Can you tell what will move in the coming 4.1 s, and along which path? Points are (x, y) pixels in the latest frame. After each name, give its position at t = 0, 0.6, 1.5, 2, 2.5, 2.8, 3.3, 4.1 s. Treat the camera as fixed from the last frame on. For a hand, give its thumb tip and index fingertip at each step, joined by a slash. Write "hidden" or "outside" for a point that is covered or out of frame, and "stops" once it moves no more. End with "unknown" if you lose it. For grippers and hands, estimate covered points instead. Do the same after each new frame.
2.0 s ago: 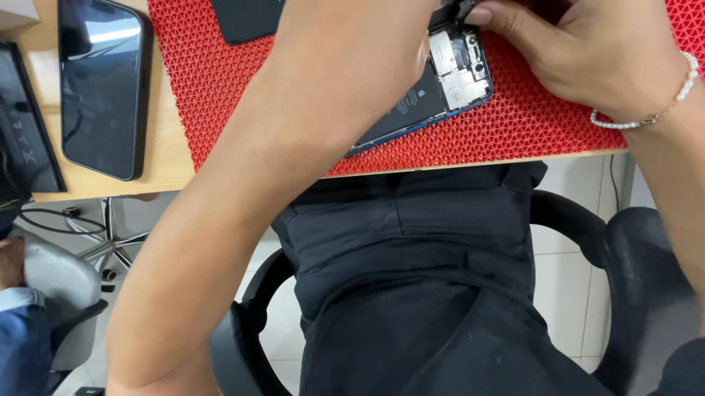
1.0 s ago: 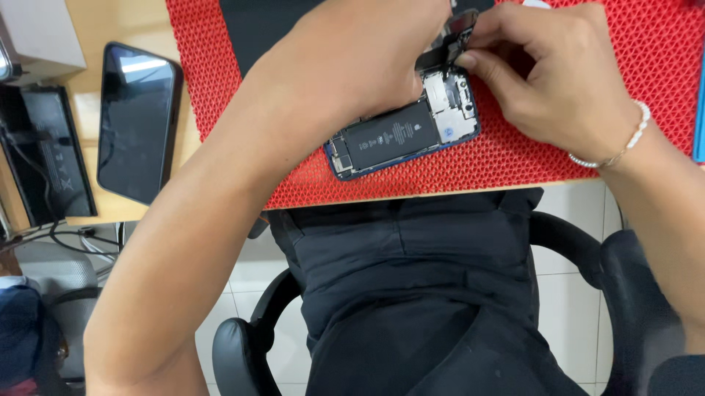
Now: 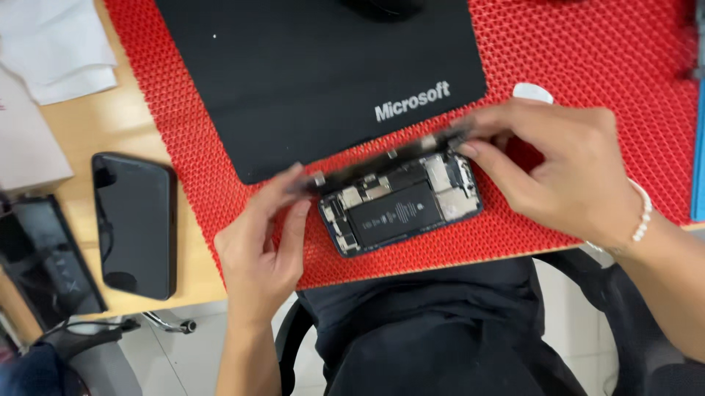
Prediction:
phone display panel: (380, 163) (398, 182) (350, 163) (358, 153) (378, 158) (381, 156) (380, 161) (376, 162)
black precision screwdriver: hidden hidden outside outside (687, 21) (610, 78) (601, 68) (526, 209)
left hand: (302, 202)/(299, 173) (305, 198)/(306, 184) (285, 194)/(281, 167) (292, 196)/(282, 161) (303, 201)/(297, 166) (304, 202)/(301, 167) (306, 208)/(295, 170) (308, 211)/(290, 163)
right hand: (466, 143)/(463, 133) (479, 152)/(467, 136) outside outside (697, 19)/outside (660, 70)/(657, 61) (621, 65)/(620, 49) (534, 192)/(592, 188)

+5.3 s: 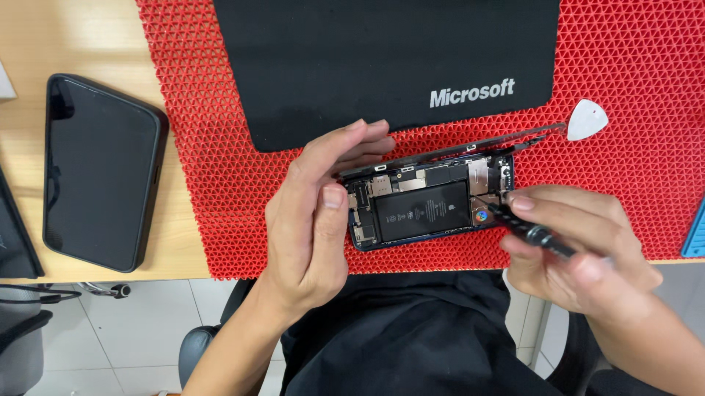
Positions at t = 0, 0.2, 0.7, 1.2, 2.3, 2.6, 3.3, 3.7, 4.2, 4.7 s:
black precision screwdriver: (531, 232) (528, 240) (527, 235) (534, 227) (542, 225) (550, 215) (623, 215) (638, 195) (624, 194) (622, 193)
left hand: (335, 188)/(360, 129) (333, 189)/(357, 130) (320, 270)/(317, 224) (344, 279)/(343, 242) (443, 253)/(451, 240) (459, 242)/(463, 224) (510, 255)/(487, 234) (395, 95)/(393, 114) outside/(405, 0) (378, 2)/outside
right hand: (517, 226)/(578, 258) (500, 238)/(557, 266) (530, 243)/(578, 259) (518, 232)/(592, 230) (500, 210)/(618, 239) (522, 201)/(637, 220) (576, 209)/(626, 198) (575, 181)/(645, 175) (551, 187)/outside (550, 185)/outside

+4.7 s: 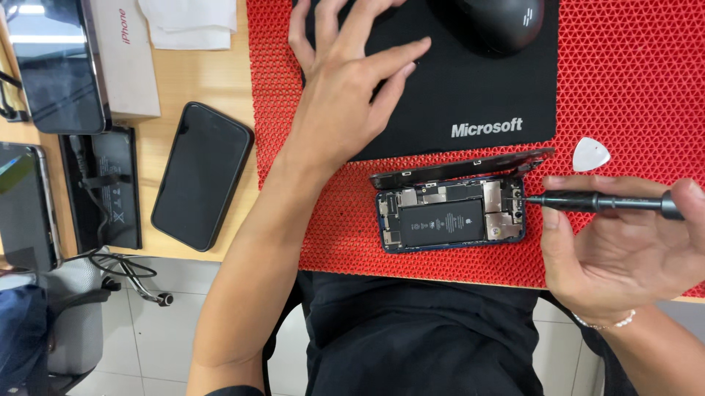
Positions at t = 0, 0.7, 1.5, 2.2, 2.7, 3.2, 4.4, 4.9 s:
black precision screwdriver: (595, 201) (554, 221) (542, 217) (549, 216) (550, 217) (555, 214) (577, 207) (595, 222)
left hand: (409, 61)/(431, 48) (380, 59)/(395, 62) (372, 62)/(386, 64) (482, 230)/(489, 215) (475, 222)/(492, 194) (475, 216)/(491, 194) (467, 215)/(491, 194) (494, 226)/(496, 214)
right hand: (549, 204)/(685, 188) (530, 218)/(614, 228) (523, 221)/(580, 232) (538, 230)/(592, 219) (555, 223)/(601, 211) (552, 219)/(604, 209) (549, 212)/(642, 187) (562, 221)/(687, 209)

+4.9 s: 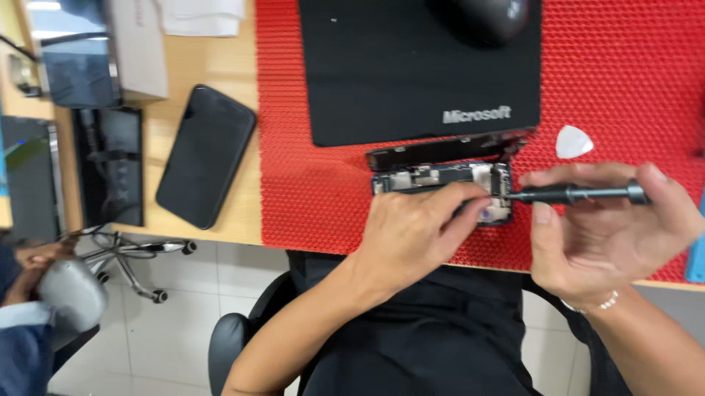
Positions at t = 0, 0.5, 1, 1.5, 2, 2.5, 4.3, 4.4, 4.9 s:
black precision screwdriver: (567, 194) (581, 197) (578, 196) (577, 192) (577, 190) (554, 181) hidden hidden hidden
left hand: (477, 201)/(479, 190) (373, 54)/(372, 50) (394, 56)/(402, 39) (386, 60)/(392, 38) (388, 71)/(400, 58) (391, 68)/(401, 52) (416, 145)/(389, 126) (418, 158)/(392, 143) (440, 205)/(464, 190)
right hand: (540, 197)/(645, 173) (548, 196)/(537, 188) (551, 195)/(554, 197) (549, 200)/(660, 179) (546, 191)/(670, 167) (537, 178)/(620, 174) unknown

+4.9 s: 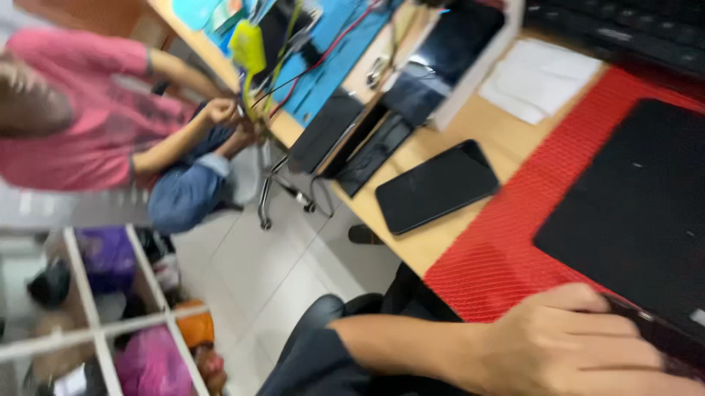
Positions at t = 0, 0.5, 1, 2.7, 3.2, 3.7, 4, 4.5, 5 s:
black precision screwdriver: hidden outside outside hidden outside outside outside (696, 377) outside
left hand: (634, 364)/(668, 364) (624, 378)/(624, 353) (636, 368)/(640, 347) (611, 292)/(612, 282) (607, 198)/(609, 193) (606, 197)/(620, 192) (604, 198)/(615, 189) (604, 193)/(620, 173) (592, 327)/(595, 323)

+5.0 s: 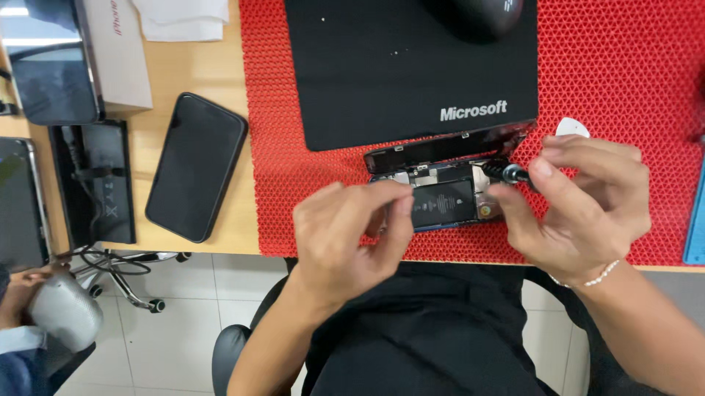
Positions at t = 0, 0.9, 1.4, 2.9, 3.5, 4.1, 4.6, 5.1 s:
black precision screwdriver: (509, 172) (516, 157) (520, 162) (562, 174) (632, 117) (632, 131) (629, 130) (610, 146)
left hand: (403, 195)/(404, 190) (443, 195)/(445, 186) (446, 202)/(450, 193) (472, 196)/(464, 181) (339, 76)/(325, 81) (376, 60)/(374, 46) (364, 75)/(368, 55) (376, 80)/(384, 60)
right hand: (504, 179)/(536, 162) (510, 171)/(558, 126) (531, 177)/(554, 150) (542, 185)/(647, 132) (626, 127)/(635, 108) (626, 136)/(648, 129) (626, 134)/(650, 131) (612, 142)/(642, 145)

